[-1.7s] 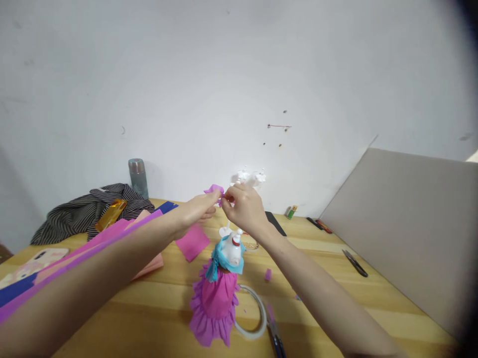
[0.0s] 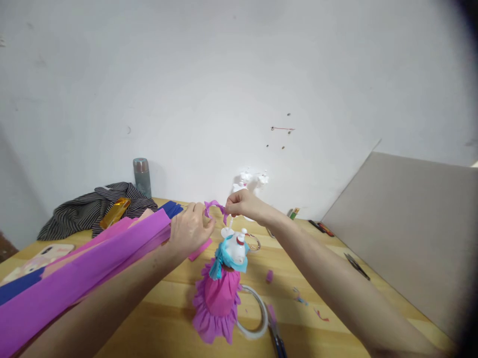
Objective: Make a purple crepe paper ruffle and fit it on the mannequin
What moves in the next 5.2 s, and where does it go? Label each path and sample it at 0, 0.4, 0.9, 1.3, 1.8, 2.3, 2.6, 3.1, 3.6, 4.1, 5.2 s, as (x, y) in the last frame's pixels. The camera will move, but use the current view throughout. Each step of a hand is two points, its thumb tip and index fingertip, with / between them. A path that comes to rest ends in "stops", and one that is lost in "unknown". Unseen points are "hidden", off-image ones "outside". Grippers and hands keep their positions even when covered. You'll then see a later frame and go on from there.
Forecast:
purple crepe paper ruffle: (214, 207) (210, 207) (212, 211) (221, 225) (229, 228) (220, 219) (210, 228) (176, 210) (163, 218) (171, 224) (197, 239)
small mannequin in pink and blue paper dress: (222, 284) (222, 284) (222, 284) (222, 284) (222, 284) (222, 284) (222, 284) (223, 282) (216, 285) (208, 278) (207, 279)
left hand: (207, 217)/(202, 215) (194, 212)/(196, 216) (192, 217)/(193, 223) (206, 237)/(213, 241) (220, 245)/(218, 235) (199, 229)/(195, 219) (190, 237)/(185, 224) (170, 218)/(160, 212) (160, 220)/(149, 213) (169, 228)/(157, 222) (194, 234)/(181, 242)
right hand: (227, 212)/(232, 215) (224, 216)/(229, 221) (230, 215)/(226, 219) (240, 218)/(233, 225) (244, 216)/(237, 220) (236, 218)/(234, 214) (232, 201)/(222, 207) (231, 225)/(244, 236) (228, 229)/(230, 240) (212, 223)/(217, 234) (195, 235)/(190, 251)

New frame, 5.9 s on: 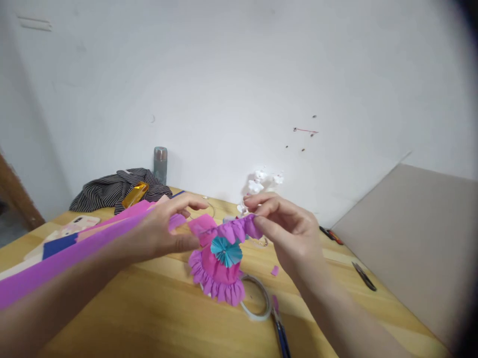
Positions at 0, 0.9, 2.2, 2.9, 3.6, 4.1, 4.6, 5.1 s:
left hand: (203, 239)/(206, 210) (222, 218)/(216, 220) (226, 211)/(222, 214) (227, 210)/(223, 213) (232, 213)/(227, 213) (231, 214)/(230, 216) (231, 207)/(227, 209) (233, 202)/(233, 207)
right hand: (253, 218)/(257, 226) (269, 230)/(267, 237) (263, 225)/(267, 232) (252, 220)/(257, 226) (247, 216)/(250, 221) (243, 217)/(245, 221) (245, 216)/(244, 221) (250, 216)/(250, 219)

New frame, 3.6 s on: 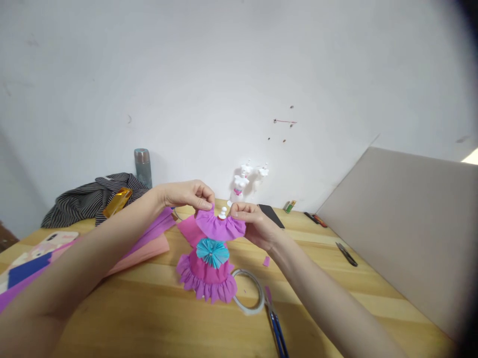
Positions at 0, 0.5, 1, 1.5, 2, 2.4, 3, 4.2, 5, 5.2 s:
purple crepe paper ruffle: (220, 227) (220, 227) (218, 224) (219, 221) (218, 223) (217, 223) (217, 222) (214, 227) (208, 228) (207, 230)
left hand: (214, 213)/(211, 213) (214, 215)/(215, 216) (213, 207)/(210, 209) (214, 201)/(216, 207) (213, 206)/(211, 208) (212, 210)/(212, 211) (215, 211)/(215, 213) (206, 209)/(202, 213) (206, 220)/(202, 220) (204, 228)/(199, 227)
right hand: (229, 215)/(235, 219) (227, 215)/(230, 219) (229, 215)/(229, 219) (233, 214)/(234, 217) (230, 215)/(232, 218) (227, 214)/(228, 217) (222, 215)/(223, 219) (227, 229)/(239, 228) (226, 246)/(222, 259) (227, 248)/(221, 262)

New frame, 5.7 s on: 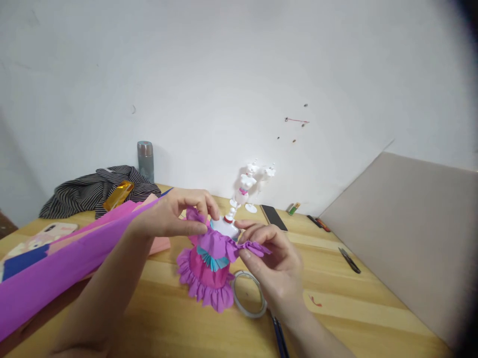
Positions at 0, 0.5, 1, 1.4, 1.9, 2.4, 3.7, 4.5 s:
left hand: (209, 230)/(199, 229) (214, 217)/(205, 217) (214, 218)/(204, 217) (212, 221)/(204, 219) (208, 223)/(199, 222) (206, 228)/(205, 227) (217, 217)/(209, 216) (216, 220)/(207, 217)
right hand: (239, 245)/(252, 251) (239, 235)/(248, 238) (244, 229)/(246, 234) (242, 230)/(247, 237) (240, 232)/(246, 242) (242, 242)/(247, 252) (241, 231)/(248, 242) (241, 229)/(247, 239)

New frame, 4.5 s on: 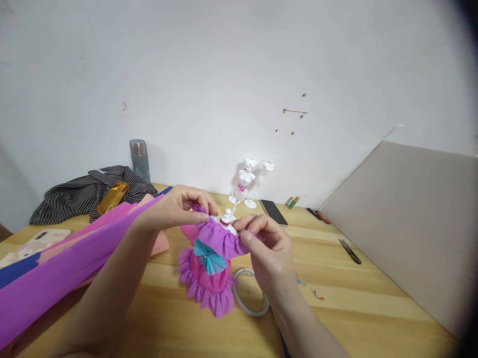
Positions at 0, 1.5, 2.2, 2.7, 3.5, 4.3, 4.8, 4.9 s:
right hand: (240, 230)/(247, 240) (239, 224)/(247, 238) (236, 221)/(246, 230) (239, 222)/(246, 234) (239, 225)/(249, 234) (240, 227)/(249, 237) (239, 221)/(244, 231) (237, 220)/(243, 230)

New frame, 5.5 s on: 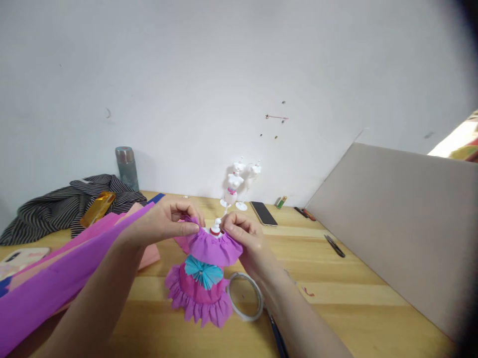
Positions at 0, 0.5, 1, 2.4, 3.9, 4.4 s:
left hand: (201, 230)/(194, 229) (202, 231)/(194, 230) (201, 231)/(195, 230) (203, 234)/(195, 233) (202, 238)/(197, 237) (202, 235)/(197, 239)
right hand: (224, 223)/(227, 233) (220, 220)/(227, 229) (236, 227)/(242, 240) (218, 216)/(233, 235) (236, 224)/(217, 243) (240, 209)/(220, 235)

